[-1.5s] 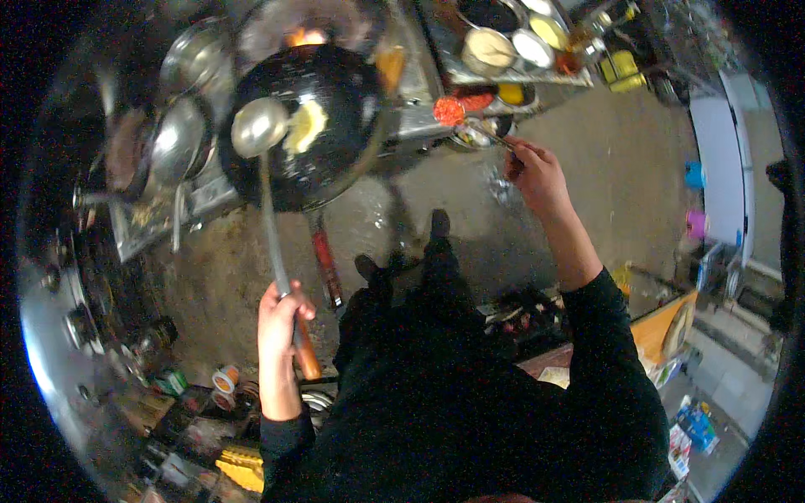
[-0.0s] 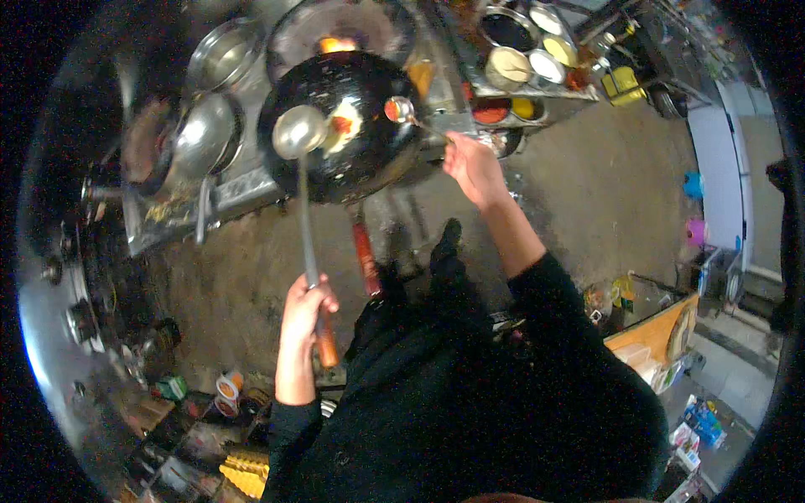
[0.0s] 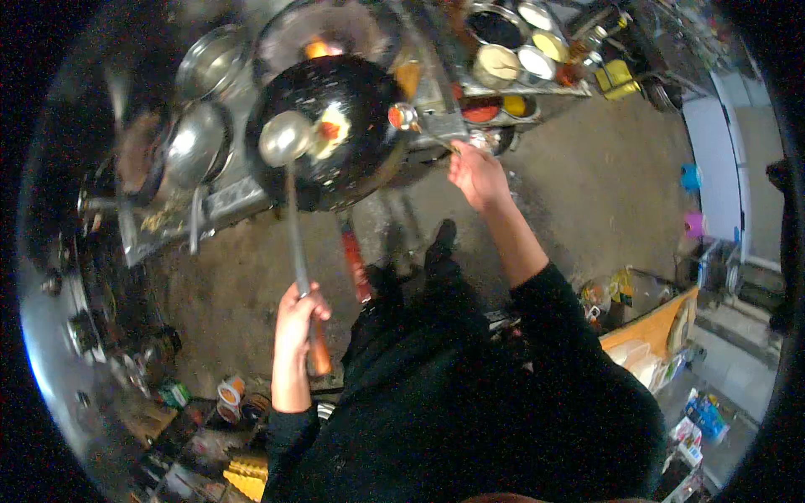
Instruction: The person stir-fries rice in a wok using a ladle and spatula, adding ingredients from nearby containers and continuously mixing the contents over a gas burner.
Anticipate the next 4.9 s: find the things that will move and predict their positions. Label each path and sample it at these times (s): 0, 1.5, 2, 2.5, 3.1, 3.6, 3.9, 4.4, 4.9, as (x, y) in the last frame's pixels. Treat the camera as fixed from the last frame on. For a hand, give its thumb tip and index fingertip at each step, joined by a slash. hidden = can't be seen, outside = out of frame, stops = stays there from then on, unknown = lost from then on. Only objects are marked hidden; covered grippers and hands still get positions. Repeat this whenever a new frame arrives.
long steel ladle with wooden grip: (293, 226) (426, 272) (413, 288) (413, 298) (408, 310) (261, 134) (231, 126) (292, 115) (597, 197)
handful of chopped pickled greens: hidden hidden hidden (532, 356) (550, 366) (428, 123) (340, 81) (343, 82) hidden
left hand: (318, 295)/(318, 287) (349, 313)/(357, 303) (330, 316)/(339, 311) (333, 338)/(339, 333) (336, 351)/(345, 344) (238, 221)/(242, 207) (229, 200)/(230, 187) (296, 171)/(301, 163) (565, 242)/(563, 240)
right hand: (461, 147)/(451, 146) (424, 346)/(426, 339) (522, 368)/(529, 378) (522, 351)/(530, 350) (550, 358)/(554, 353) (428, 131)/(428, 125) (356, 74)/(357, 70) (382, 85)/(380, 74) (547, 269)/(540, 274)

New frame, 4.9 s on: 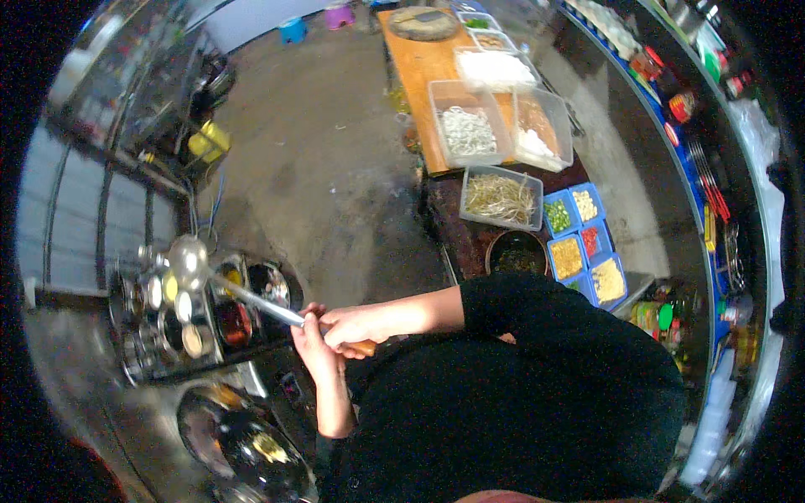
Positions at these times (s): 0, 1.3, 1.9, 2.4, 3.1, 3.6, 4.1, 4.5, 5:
long steel ladle with wooden grip: (258, 302) (580, 167) (575, 163) (583, 158) (574, 151) (580, 145) (576, 140) (581, 146) (585, 144)
portion of cooked white rice: (536, 143) (536, 143) (538, 139) (554, 132) (553, 126) (561, 117) (553, 116) (553, 114) (550, 100)
left hand: (309, 317)/(311, 310) (525, 158)/(525, 162) (521, 151)/(524, 154) (526, 149)/(527, 145) (345, 214)/(341, 210) (263, 318)/(253, 312) (269, 408)/(260, 406) (273, 424)/(265, 427) (310, 460)/(320, 458)
right hand: (328, 348)/(335, 353) (612, 215)/(615, 212) (612, 209)/(611, 209) (598, 198)/(605, 203) (588, 195)/(584, 195) (588, 167)/(588, 171) (584, 165)/(583, 168) (587, 171)/(588, 175) (606, 175)/(607, 180)

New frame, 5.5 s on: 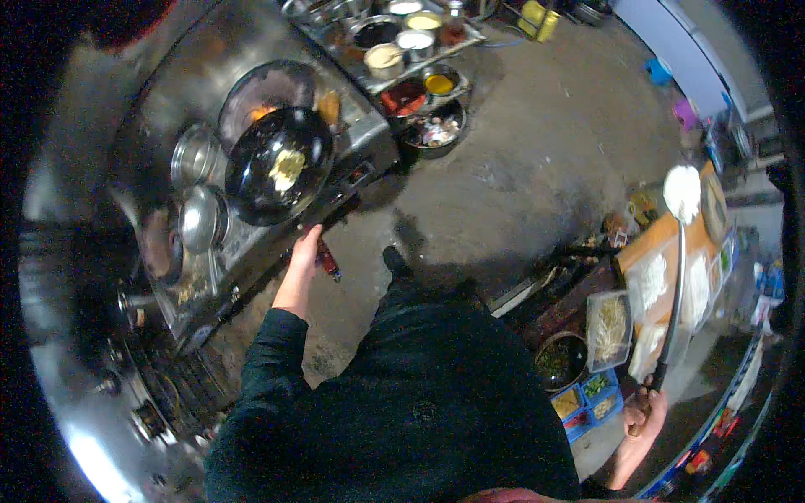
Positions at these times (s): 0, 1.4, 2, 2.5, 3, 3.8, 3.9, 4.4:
long steel ladle with wooden grip: (678, 289) (268, 111) (272, 118) (290, 124) (265, 113) (290, 83) (296, 86) (285, 107)
black wok with red handle: (279, 166) (251, 114) (260, 114) (255, 114) (262, 114) (262, 124) (263, 123) (261, 113)
portion of cooked white rice: (682, 192) (229, 118) (230, 116) (235, 116) (230, 116) (248, 112) (251, 111) (242, 112)
left hand: (318, 224)/(321, 234) (288, 174)/(288, 173) (298, 173)/(301, 173) (296, 170)/(295, 177) (300, 172)/(302, 175) (307, 189)/(310, 191) (308, 190)/(310, 189) (294, 165)/(298, 170)
right hand: (653, 391)/(650, 381) (296, 108)/(302, 116) (305, 117)/(308, 123) (318, 128)/(319, 139) (286, 115)/(287, 125) (356, 81)/(347, 71) (371, 84)/(358, 73) (317, 107)/(322, 113)

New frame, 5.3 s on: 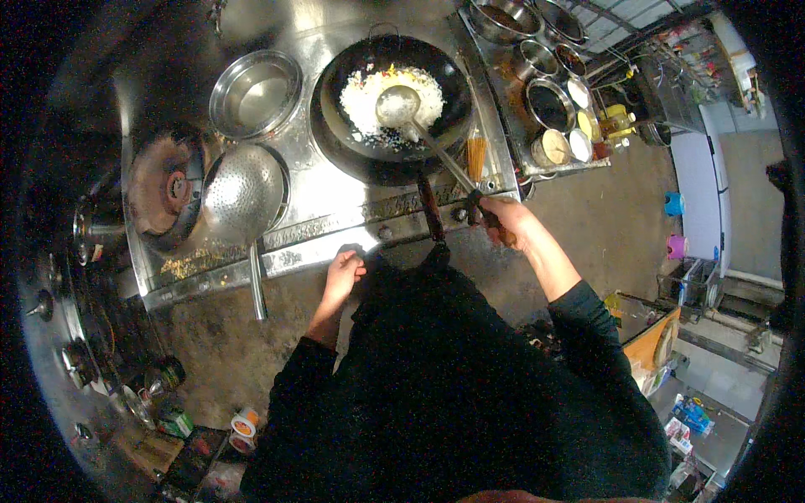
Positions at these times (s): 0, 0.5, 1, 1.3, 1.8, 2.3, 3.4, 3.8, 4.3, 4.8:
long steel ladle with wooden grip: (443, 156) (451, 138) (467, 163) (468, 167) (449, 174) (452, 148) (508, 133) (502, 186) (516, 164) (452, 144)
black wok with red handle: (392, 101) (392, 101) (392, 101) (392, 101) (392, 101) (392, 101) (409, 116) (411, 123) (408, 132) (396, 100)
portion of cooked white rice: (391, 102) (388, 109) (389, 106) (389, 106) (395, 106) (392, 102) (398, 140) (396, 121) (392, 119) (394, 107)
left hand: (356, 258)/(356, 251) (353, 260)/(354, 255) (361, 269)/(362, 263) (368, 268)/(367, 262) (384, 284)/(382, 278) (405, 279)/(403, 274) (439, 241)/(442, 253) (444, 254)/(441, 254) (441, 248)/(442, 252) (425, 209)/(414, 208)
right hand: (489, 200)/(484, 203) (478, 175)/(476, 183) (525, 201)/(525, 207) (516, 207)/(513, 216) (502, 210)/(502, 222) (495, 185)/(498, 192) (584, 181)/(577, 164) (571, 237)/(565, 216) (572, 238)/(565, 212) (495, 174)/(485, 173)

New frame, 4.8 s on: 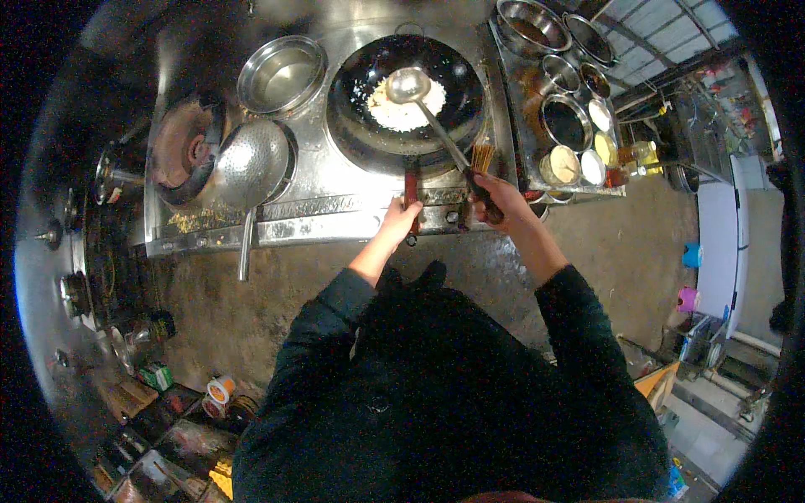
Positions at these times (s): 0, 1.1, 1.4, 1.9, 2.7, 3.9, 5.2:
long steel ladle with wooden grip: (447, 141) (427, 143) (426, 150) (420, 156) (430, 155) (372, 168) (466, 131)
small metal sauce spoon: hidden hidden hidden (596, 100) (593, 94) (445, 103) hidden
left hand: (417, 205)/(409, 204) (369, 231)/(371, 222) (425, 219)/(431, 214) (431, 220)/(432, 224) (456, 218)/(455, 222) (395, 246)/(393, 247) (500, 195)/(501, 204)
right hand: (486, 176)/(477, 175) (470, 189)/(462, 190) (439, 201)/(433, 203) (598, 108)/(605, 115) (606, 100)/(601, 99) (461, 113)/(458, 111) (478, 173)/(473, 176)

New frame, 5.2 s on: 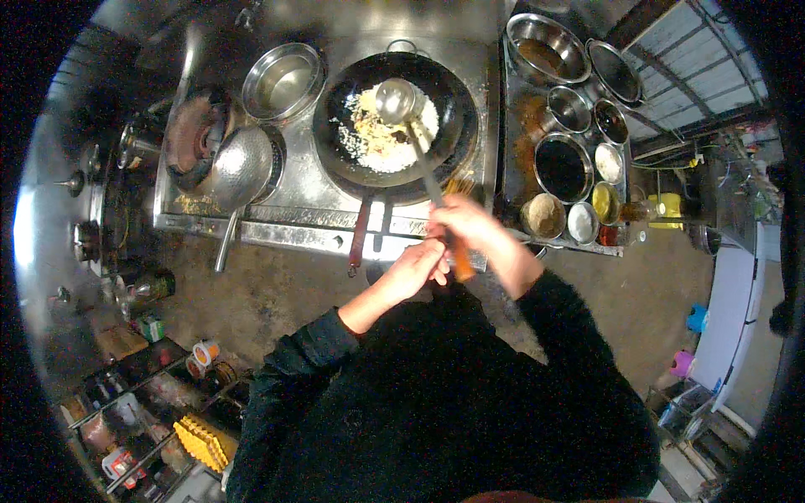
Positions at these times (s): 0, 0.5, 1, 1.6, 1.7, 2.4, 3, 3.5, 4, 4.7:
long steel ladle with wooden grip: (425, 170) (434, 174) (429, 191) (444, 175) (455, 191) (427, 194) (406, 196) (394, 162) (416, 201) (438, 247)
black wok with red handle: (392, 122) (392, 122) (386, 121) (377, 143) (375, 151) (385, 122) (385, 122) (385, 122) (374, 139) (384, 145)
portion of cooked white rice: (389, 128) (376, 131) (365, 140) (360, 184) (364, 168) (360, 149) (343, 131) (356, 134) (371, 143) (376, 140)
left hand: (441, 246)/(446, 254) (344, 277)/(346, 283) (391, 240)/(391, 236) (374, 253)/(373, 266) (372, 274)/(373, 281) (371, 259)/(376, 262) (328, 261)/(333, 261) (353, 260)/(360, 255) (363, 261)/(363, 266) (367, 272)/(367, 273)
right hand: (434, 215)/(430, 216) (455, 221)/(466, 215) (471, 229)/(476, 224) (502, 256)/(505, 237) (499, 271)/(504, 254) (447, 250)/(444, 237) (420, 245)/(437, 226) (422, 233)/(430, 206) (472, 265)/(470, 236) (506, 319)/(495, 292)

